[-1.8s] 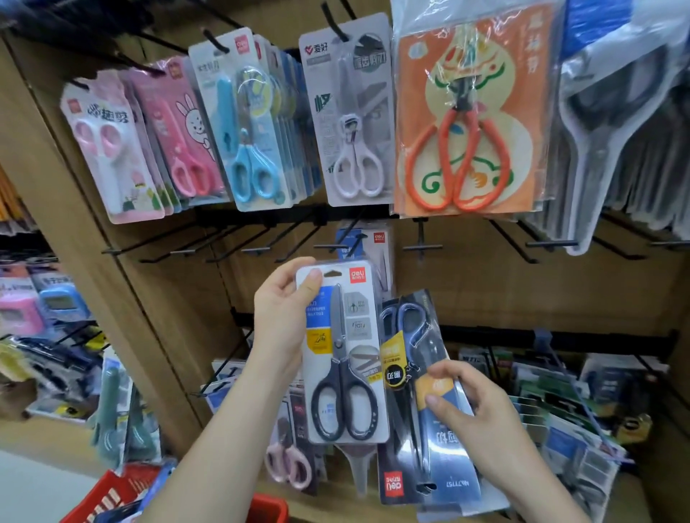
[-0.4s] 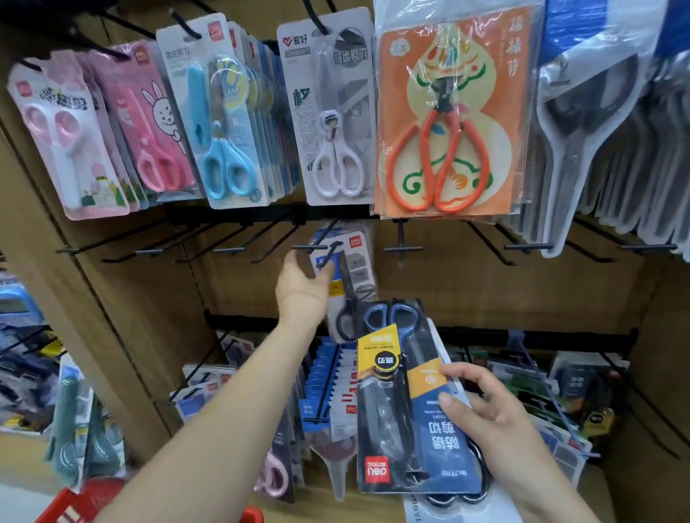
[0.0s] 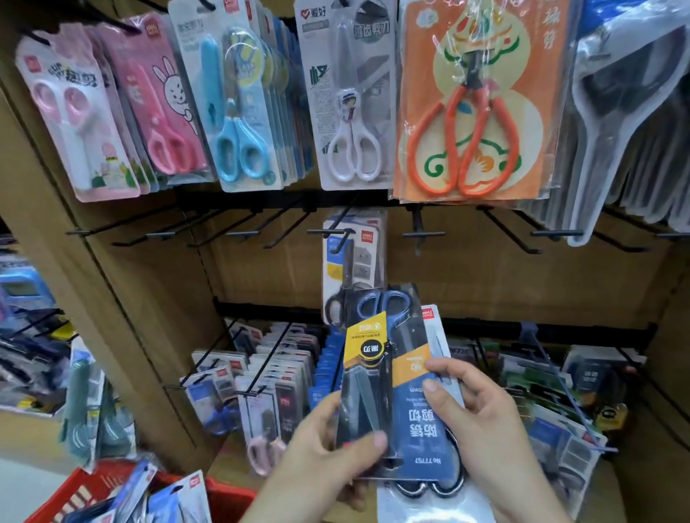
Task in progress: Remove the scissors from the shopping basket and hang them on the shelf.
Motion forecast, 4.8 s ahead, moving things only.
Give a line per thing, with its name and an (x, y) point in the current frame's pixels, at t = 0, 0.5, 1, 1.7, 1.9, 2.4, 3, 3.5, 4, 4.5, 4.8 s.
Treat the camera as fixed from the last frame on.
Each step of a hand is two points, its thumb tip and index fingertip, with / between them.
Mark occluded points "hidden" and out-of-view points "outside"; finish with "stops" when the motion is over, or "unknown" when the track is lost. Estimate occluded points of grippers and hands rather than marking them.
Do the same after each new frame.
dark blue and black scissors pack: (394, 383) (299, 404) (267, 439) (326, 424) (328, 411) (264, 375) (269, 348) (293, 292) (300, 277) stops
blue-white pack of black-handled scissors: (437, 474) (430, 407) (371, 354) (371, 351) (380, 345) (388, 400) (351, 389) (354, 376) (356, 367) (337, 348) (342, 332)
left hand: (396, 447)/(368, 396) (269, 483)/(265, 411) (202, 398)/(208, 381) (250, 327)/(254, 318) (306, 365)/(312, 345) (244, 334)/(247, 316) (251, 306)/(256, 296) (285, 272)/(281, 271) (260, 276)/(255, 269) (315, 367)/(309, 324) (318, 343)/(313, 297)
right hand: (425, 386)/(421, 370) (434, 379)/(426, 350) (391, 395)/(364, 387) (345, 405)/(339, 422) (350, 390)/(337, 398) (390, 406)/(379, 388) (357, 394)/(344, 380) (365, 381)/(379, 346) (362, 367)/(396, 301) (347, 343)/(367, 283) (354, 354)/(363, 296)

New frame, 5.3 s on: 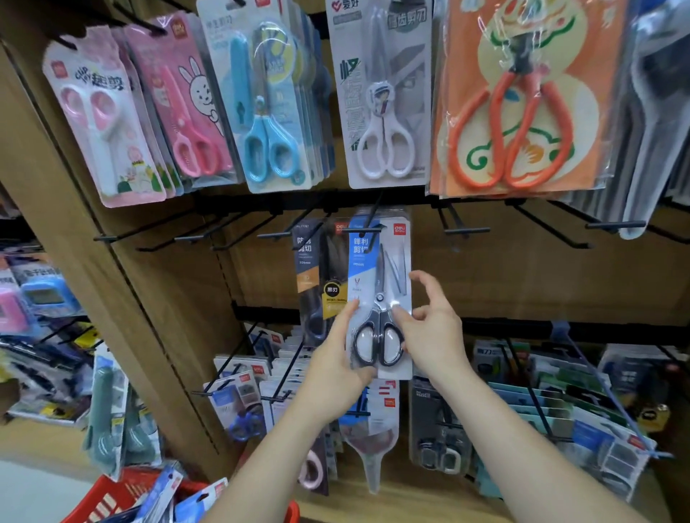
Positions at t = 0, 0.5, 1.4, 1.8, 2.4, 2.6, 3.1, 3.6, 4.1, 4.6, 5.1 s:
blue-white pack of black-handled scissors: (378, 297) (385, 274) (351, 328) stops
blue-white pack of all-black scissors: hidden hidden hidden hidden outside outside outside (326, 443) (377, 341) (374, 320) (376, 302)
blue-white pack of navy-handled scissors: hidden hidden outside outside outside (238, 514) outside (375, 400) (406, 429) (398, 424) (393, 409)
left hand: (375, 369)/(359, 297) (245, 503)/(283, 490) outside outside outside outside (160, 465)/(139, 439) (276, 345)/(275, 350) (346, 247)/(357, 252) (357, 236)/(366, 246) (348, 315)/(342, 294)
right hand: (397, 308)/(406, 273) (400, 307)/(405, 269) outside outside/(237, 507) outside outside (215, 522)/outside (345, 428)/(384, 461) (411, 358)/(410, 386) (399, 390)/(408, 406) (398, 367)/(392, 374)

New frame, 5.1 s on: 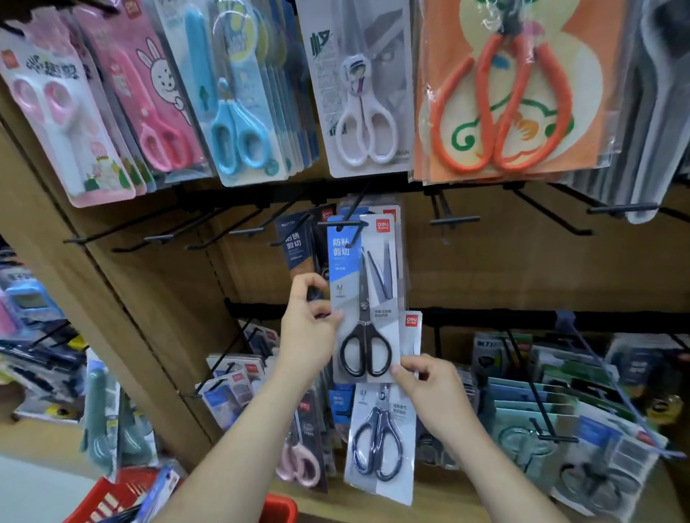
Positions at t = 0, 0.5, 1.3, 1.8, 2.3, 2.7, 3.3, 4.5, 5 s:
blue-white pack of all-black scissors: (363, 299) (370, 279) (363, 217) (363, 217) (363, 217) hidden hidden hidden hidden
blue-white pack of navy-handled scissors: (385, 410) (426, 410) (394, 417) (357, 334) (361, 313) (367, 295) (375, 279) hidden hidden
left hand: (336, 312)/(328, 290) (339, 298)/(357, 282) (359, 340)/(366, 334) (322, 274)/(330, 261) (339, 375)/(329, 317) (342, 357)/(346, 336) (233, 490)/(271, 474) outside outside
right hand: (390, 366)/(383, 373) (432, 387)/(417, 362) (410, 401)/(404, 358) (376, 388)/(363, 386) (381, 382)/(373, 373) (394, 359)/(383, 373) (399, 356)/(407, 321) outside outside

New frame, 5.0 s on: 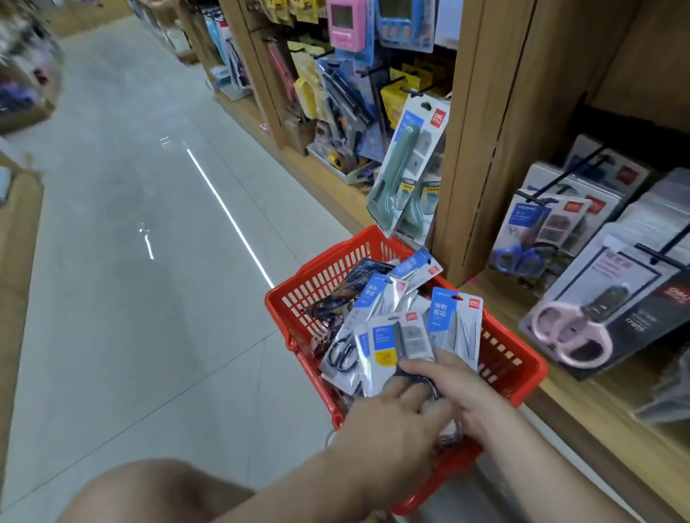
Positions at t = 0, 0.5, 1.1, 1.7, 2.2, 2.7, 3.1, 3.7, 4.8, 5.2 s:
blue-white pack of navy-handled scissors: hidden hidden (371, 347) (383, 330) (425, 295) (556, 313) outside hidden hidden hidden
blue-white pack of black-handled scissors: (361, 329) (374, 318) (491, 338) (493, 363) (489, 370) (628, 410) outside hidden hidden hidden
white scissors pack with yellow label: (404, 361) (470, 355) (464, 301) (516, 417) (534, 418) (643, 461) hidden hidden hidden hidden
white scissors pack with yellow label: (364, 356) (437, 335) hidden hidden hidden hidden hidden hidden hidden hidden
left hand: (431, 441)/(442, 421) (383, 368)/(337, 321) (471, 410)/(448, 327) (360, 355)/(356, 357) (372, 330)/(406, 320) (477, 357)/(506, 329) (649, 254)/(680, 233) unknown
right hand: (396, 367)/(394, 359) (462, 348)/(500, 304) (463, 322)/(457, 324) (496, 331)/(486, 325) (490, 332)/(492, 298) (568, 291)/(559, 295) outside outside unknown

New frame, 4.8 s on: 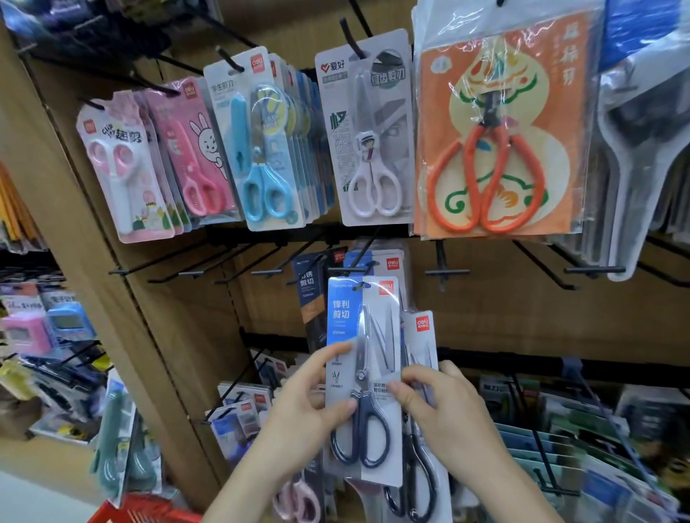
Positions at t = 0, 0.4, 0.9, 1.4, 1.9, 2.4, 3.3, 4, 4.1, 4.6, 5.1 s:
blue-white pack of navy-handled scissors: (363, 380) (370, 335) (376, 316) (373, 271) stops
blue-white pack of black-handled scissors: (420, 415) (444, 435) (442, 453) (349, 481) (266, 468) (301, 489) (345, 394) (357, 411) (357, 404) (350, 401) (362, 403)
white scissors pack with yellow label: hidden (416, 363) (414, 365) (410, 475) (410, 464) (408, 476) (451, 463) (423, 522) (421, 517) (432, 522) outside
white scissors pack with yellow label: hidden hidden (393, 381) (372, 394) (350, 408) hidden hidden hidden hidden hidden hidden
left hand: (354, 404)/(358, 345) (360, 362)/(355, 309) (373, 369)/(369, 340) (361, 482)/(332, 451) (283, 468)/(237, 411) (316, 493)/(286, 419) (351, 393)/(334, 346) (366, 411)/(343, 360) (360, 394)/(338, 348) (350, 327)/(339, 272) (352, 290)/(351, 275)
right hand: (390, 380)/(393, 393) (441, 401)/(431, 403) (445, 414)/(435, 414) (419, 423)/(429, 371) (426, 425)/(425, 395) (420, 436)/(398, 442) (470, 440)/(455, 445) (378, 415)/(382, 439) (379, 408)/(389, 450) (368, 396)/(407, 443) (386, 393)/(419, 442)

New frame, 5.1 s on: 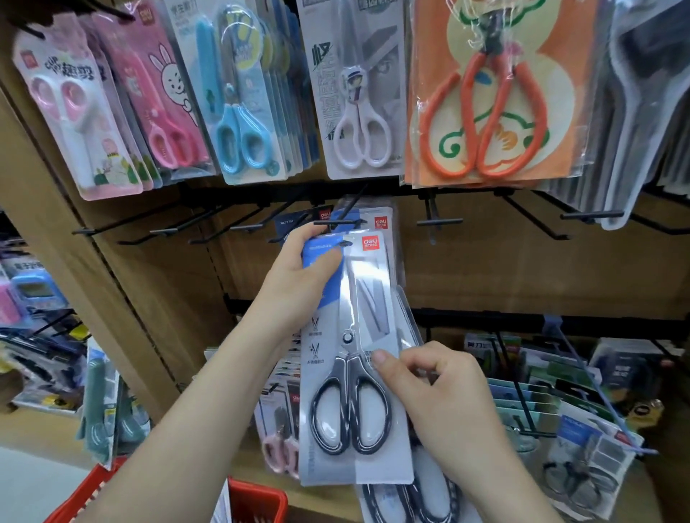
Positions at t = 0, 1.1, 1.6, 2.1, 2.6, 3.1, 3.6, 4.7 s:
blue-white pack of black-handled scissors: (350, 356) (363, 314) (367, 281) (353, 262) stops
white scissors pack with yellow label: (420, 485) (423, 407) (453, 369) (398, 383) (349, 398) (275, 405) (218, 470) (262, 389)
white scissors pack with yellow label: hidden hidden (408, 340) (436, 350) (398, 391) (362, 397) (292, 435) (397, 368)
left hand: (339, 245)/(338, 229) (350, 291)/(322, 246) (346, 295)/(348, 246) (388, 345)/(364, 321) (326, 367)/(329, 333) (238, 378)/(237, 354) (221, 390)/(246, 367) (259, 321)/(253, 268)
right hand: (375, 347)/(407, 392) (393, 349)/(395, 361) (463, 365)/(468, 326) (404, 377)/(408, 341) (381, 364)/(357, 363) (384, 353)/(379, 318) (309, 369)/(291, 358) (394, 302)/(407, 265)

